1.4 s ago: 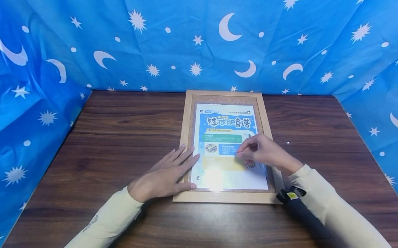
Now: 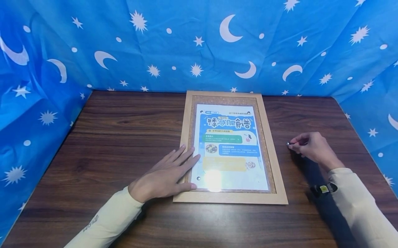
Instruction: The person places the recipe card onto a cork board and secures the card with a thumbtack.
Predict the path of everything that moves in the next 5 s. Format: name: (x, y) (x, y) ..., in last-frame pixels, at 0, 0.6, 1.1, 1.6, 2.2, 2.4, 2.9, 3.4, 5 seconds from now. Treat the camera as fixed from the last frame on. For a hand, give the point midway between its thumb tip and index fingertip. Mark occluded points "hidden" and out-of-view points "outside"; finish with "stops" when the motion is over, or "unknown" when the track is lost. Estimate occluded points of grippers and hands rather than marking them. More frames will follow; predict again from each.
silver thumbtack: (289, 143) (287, 144) (286, 138) (281, 139) (278, 138) (277, 138) (275, 142) (263, 160) (259, 181)
right hand: (280, 145) (277, 143) (276, 138) (271, 139) (268, 138) (268, 138) (264, 143) (254, 161) (250, 179)

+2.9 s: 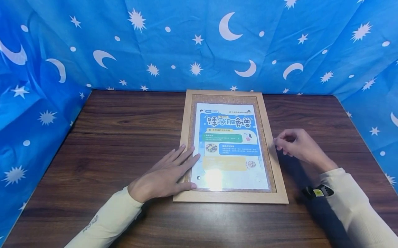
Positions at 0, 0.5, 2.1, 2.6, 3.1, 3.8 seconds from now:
silver thumbtack: (275, 141) (263, 159) (259, 181) (259, 181) (259, 181) hidden
right hand: (265, 142) (254, 160) (250, 179) stops

